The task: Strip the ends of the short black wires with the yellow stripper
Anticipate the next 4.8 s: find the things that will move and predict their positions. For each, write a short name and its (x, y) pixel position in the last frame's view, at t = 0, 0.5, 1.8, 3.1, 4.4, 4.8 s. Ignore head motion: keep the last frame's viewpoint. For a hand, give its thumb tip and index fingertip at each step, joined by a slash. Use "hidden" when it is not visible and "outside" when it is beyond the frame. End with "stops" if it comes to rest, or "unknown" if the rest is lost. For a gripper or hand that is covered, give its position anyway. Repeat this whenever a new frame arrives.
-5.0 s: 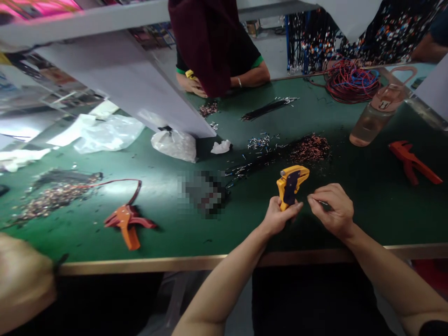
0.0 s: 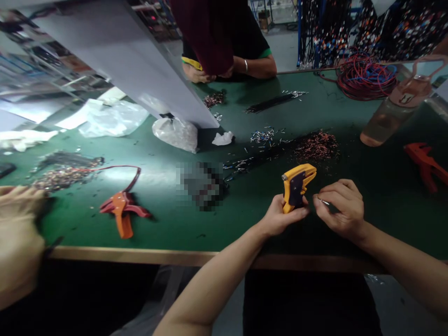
yellow and navy wire stripper: (296, 189) (289, 180) (302, 199) (282, 179) (295, 190) (292, 183)
short black wire: (322, 201) (327, 192) (333, 182) (322, 185) (318, 200) (323, 184)
left hand: (313, 213)/(306, 208) (307, 205)/(303, 201) (316, 228)/(307, 226) (297, 205)/(304, 185) (314, 212)/(301, 215) (306, 210)/(306, 202)
right hand: (316, 196)/(314, 205) (324, 191)/(320, 200) (327, 182)/(327, 193) (318, 186)/(316, 191) (313, 197)/(310, 204) (328, 182)/(325, 189)

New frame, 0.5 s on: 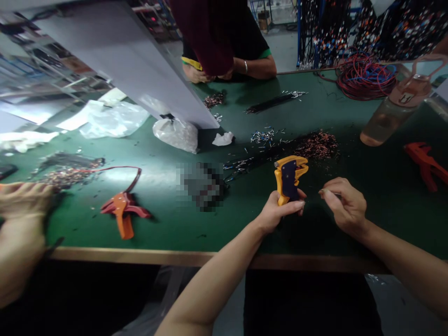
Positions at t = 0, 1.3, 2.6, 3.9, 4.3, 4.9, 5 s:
yellow and navy wire stripper: (289, 180) (303, 199) (283, 179) (295, 190) (292, 183) (301, 193) (300, 193)
short black wire: (327, 192) (333, 182) (322, 185) (318, 200) (324, 184) (325, 178) (324, 178)
left hand: (307, 205)/(303, 201) (316, 228)/(307, 226) (298, 205)/(304, 185) (314, 212)/(301, 215) (306, 210)/(307, 202) (307, 225)/(313, 212) (307, 225)/(313, 212)
right hand: (324, 191)/(321, 200) (327, 182)/(328, 192) (319, 186)/(317, 191) (313, 197)/(310, 204) (328, 182)/(325, 189) (328, 176)/(322, 185) (327, 177)/(322, 186)

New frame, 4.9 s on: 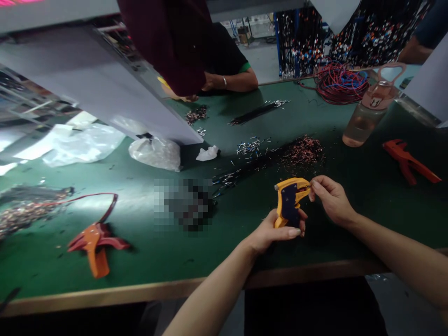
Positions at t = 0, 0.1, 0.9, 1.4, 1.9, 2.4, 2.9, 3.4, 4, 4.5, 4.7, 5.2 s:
yellow and navy wire stripper: (289, 202) (289, 201) (287, 202) (271, 192) (261, 186) (266, 186) (263, 185) (272, 189) (267, 187) (270, 188) (270, 188) (274, 190)
short black wire: (311, 184) (311, 184) (310, 185) (307, 189) (309, 180) (304, 185) (302, 187) (303, 192) (303, 187) stops
left hand: (297, 235)/(304, 218) (297, 234)/(304, 218) (302, 225)/(295, 227) (289, 218)/(292, 196) (282, 206)/(283, 189) (285, 205)/(286, 189) (282, 201)/(283, 187) (288, 209)/(294, 195) (286, 205)/(288, 188) (287, 210)/(293, 193) (286, 211)/(293, 194) (292, 216)/(295, 200)
right hand: (313, 182)/(310, 191) (312, 183)/(309, 191) (309, 183)/(310, 192) (302, 189)/(307, 198) (309, 180)/(314, 189) (305, 185)/(308, 189) (304, 186)/(306, 190) (299, 193)/(300, 196) (305, 187)/(305, 191) (307, 183)/(308, 190) (306, 185)/(308, 191) (310, 185)/(310, 192)

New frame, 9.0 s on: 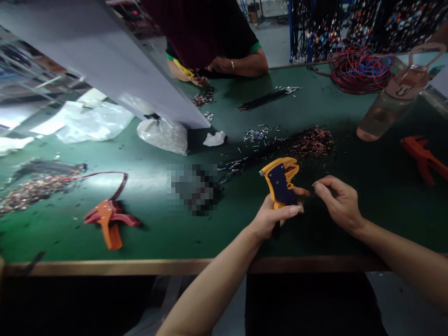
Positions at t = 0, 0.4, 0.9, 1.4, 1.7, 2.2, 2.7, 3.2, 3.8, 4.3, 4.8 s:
yellow and navy wire stripper: (280, 184) (286, 183) (284, 182) (292, 189) (294, 192) (295, 194) (295, 196) (284, 188) (292, 194) (272, 181) (274, 180)
short black wire: (315, 188) (313, 187) (313, 184) (324, 177) (320, 176) (319, 178) (319, 179) (317, 178) (315, 199) (309, 190) (305, 225)
left hand: (300, 209)/(302, 195) (302, 209)/(305, 190) (302, 208)/(304, 191) (305, 218)/(311, 200) (305, 224)/(312, 205) (308, 224)/(313, 207) (312, 216)/(306, 214) (298, 218)/(306, 201) (312, 226)/(310, 215) (299, 204)/(298, 187) (283, 198)/(303, 182)
right hand: (315, 183)/(313, 191) (309, 184)/(308, 193) (312, 184)/(309, 188) (323, 176)/(321, 181) (324, 174)/(320, 179) (319, 177)/(317, 182) (318, 178)/(316, 183) (318, 176)/(319, 180) (311, 198)/(309, 201) (310, 192)/(310, 196) (298, 236)/(298, 239)

